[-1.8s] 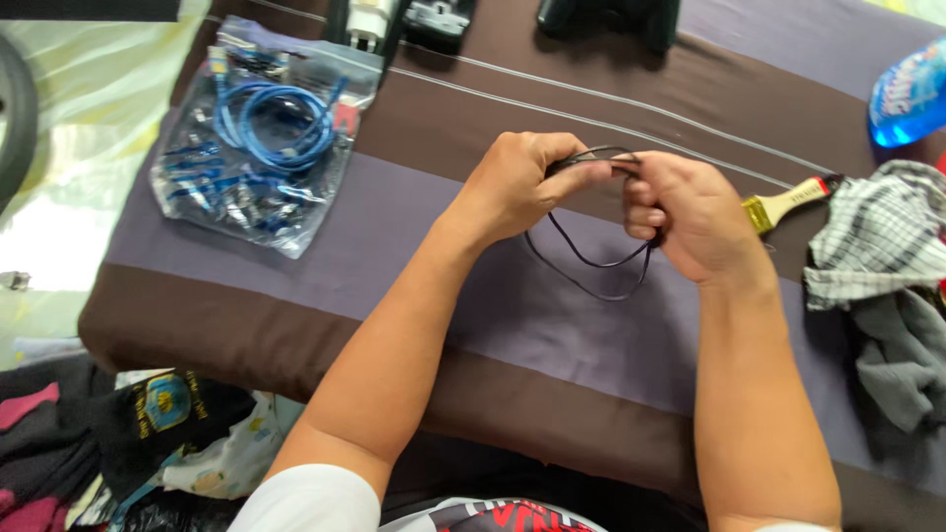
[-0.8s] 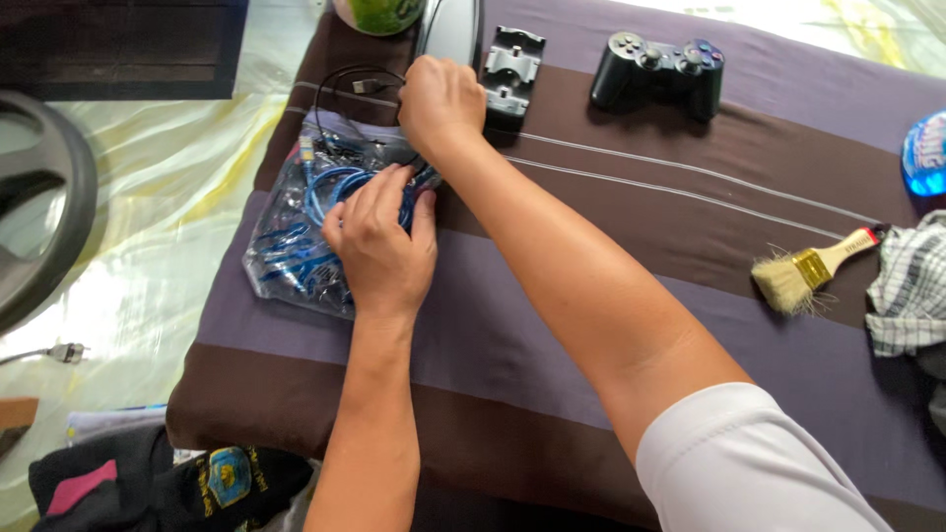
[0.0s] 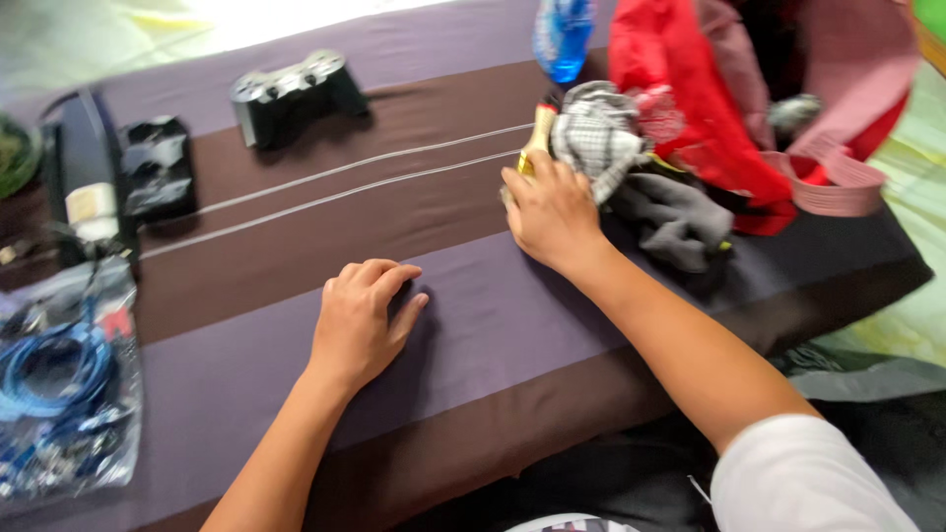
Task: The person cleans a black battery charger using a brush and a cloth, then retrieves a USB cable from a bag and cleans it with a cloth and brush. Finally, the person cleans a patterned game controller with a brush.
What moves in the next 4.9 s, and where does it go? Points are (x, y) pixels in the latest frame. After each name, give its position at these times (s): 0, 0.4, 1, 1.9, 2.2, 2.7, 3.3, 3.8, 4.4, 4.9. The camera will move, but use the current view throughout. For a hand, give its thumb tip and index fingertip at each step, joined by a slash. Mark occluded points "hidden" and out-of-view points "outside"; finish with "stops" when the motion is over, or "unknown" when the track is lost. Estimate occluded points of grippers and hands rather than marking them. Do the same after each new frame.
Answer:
camouflage game controller: (794, 115) (771, 120) (747, 126) (502, 148) (439, 179) (435, 188) stops
red bag with pink lining: (761, 96) (761, 96) (716, 84) (719, 91) stops
left hand: (418, 294)/(411, 269) (597, 229)/(601, 204) (678, 141)/(694, 129) (473, 151)/(463, 135) (427, 207)/(400, 165) (427, 221)/(387, 167) (421, 205)/(392, 175) (444, 232)/(394, 174) (429, 240)/(396, 173) (425, 217)/(394, 175)
right hand: (504, 205)/(501, 173) (767, 91)/(761, 67) (765, 146)/(771, 100) (578, 119)/(551, 128) (467, 192)/(463, 162) (464, 205)/(461, 162) (468, 210)/(465, 169) stops

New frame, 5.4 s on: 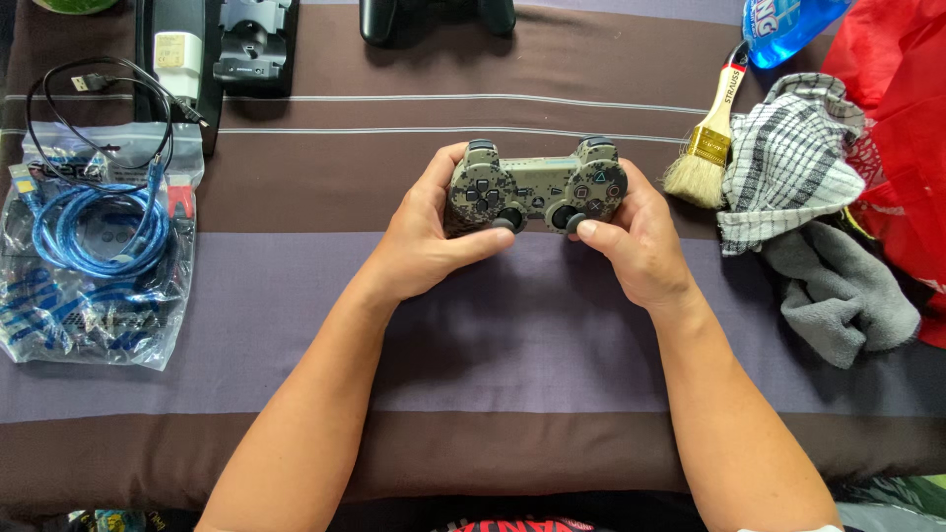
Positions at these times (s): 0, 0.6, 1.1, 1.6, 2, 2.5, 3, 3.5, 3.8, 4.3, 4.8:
camouflage game controller: (537, 186) (522, 206) (527, 212) (531, 190) (472, 181) (467, 184) (495, 199) (496, 194) (499, 199) stops
wooden-handled paintbrush: (714, 130) (714, 130) (714, 130) (714, 130) (714, 130) (650, 136) (599, 202) (506, 285) (538, 262) (582, 250) (562, 244)
left hand: (511, 236)/(495, 154) (518, 236)/(466, 145) (523, 245)/(458, 136) (498, 209)/(432, 154) (429, 174)/(473, 160) (421, 162)/(470, 142) (451, 178)/(491, 142) (460, 184)/(492, 144) (466, 187)/(493, 146) (456, 182)/(500, 144) (454, 179)/(501, 148)
right hand: (583, 225)/(578, 170) (555, 233)/(569, 187) (589, 227)/(574, 187) (581, 220)/(587, 177) (512, 259)/(524, 207) (645, 162)/(660, 121) (545, 236)/(559, 191) (471, 263)/(482, 249) (497, 240)/(509, 227) (545, 221)/(556, 199) (523, 246)/(528, 216)

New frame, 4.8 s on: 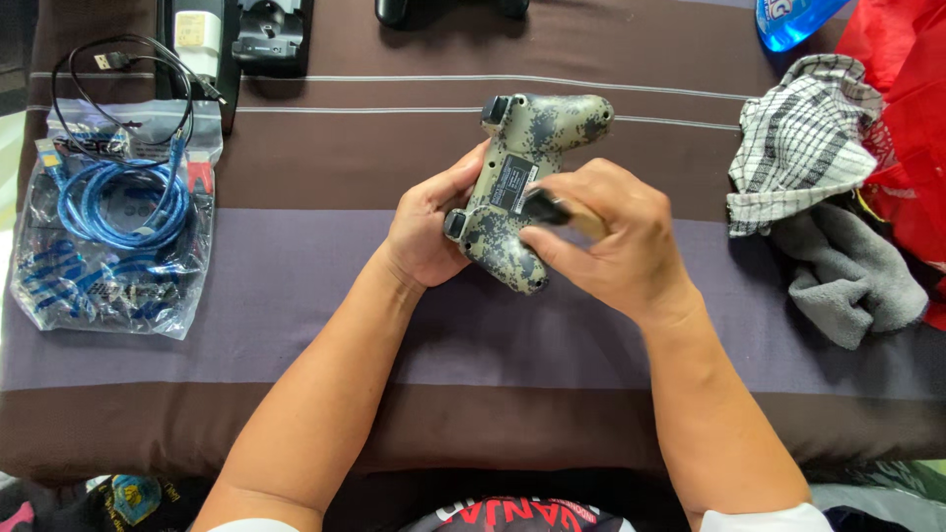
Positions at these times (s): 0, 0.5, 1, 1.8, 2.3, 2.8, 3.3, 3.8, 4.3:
camouflage game controller: (514, 185) (519, 188) (514, 178) (499, 187) (500, 174) (460, 154) (454, 141) (498, 164) (489, 171)
wooden-handled paintbrush: (584, 219) (571, 214) (737, 181) (614, 264) (585, 282) (564, 237) (606, 214) (652, 215) (600, 244)
left hand: (473, 158)/(520, 129) (478, 162)/(518, 133) (480, 161)/(517, 121) (480, 154)/(483, 110) (488, 164)/(464, 99) (464, 148)/(466, 118) (461, 147)/(469, 137) (460, 152)/(510, 129) (481, 163)/(445, 100)
right hand: (542, 224)/(548, 193) (524, 207)/(536, 190) (675, 169)/(647, 157) (522, 254)/(526, 215) (518, 263)/(518, 228) (511, 234)/(513, 203) (544, 200)/(547, 179) (593, 180)/(594, 158) (548, 204)/(544, 188)

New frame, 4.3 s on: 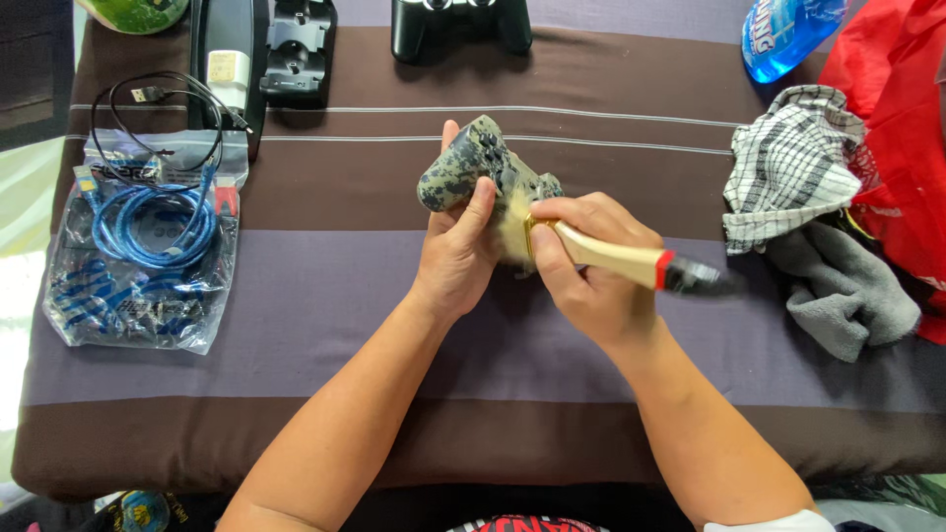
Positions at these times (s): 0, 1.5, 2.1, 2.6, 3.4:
camouflage game controller: (494, 189) (515, 255) (512, 240) (516, 234) (507, 229)
wooden-handled paintbrush: (599, 254) (652, 164) (676, 161) (693, 117) (664, 183)
left hand: (486, 181)/(452, 125) (541, 229)/(547, 192) (541, 234)/(544, 206) (529, 234)/(530, 177) (477, 187)/(517, 184)
right hand: (549, 218)/(545, 203) (579, 167)/(590, 136) (567, 176)/(572, 152) (597, 122)/(606, 92) (583, 176)/(596, 154)

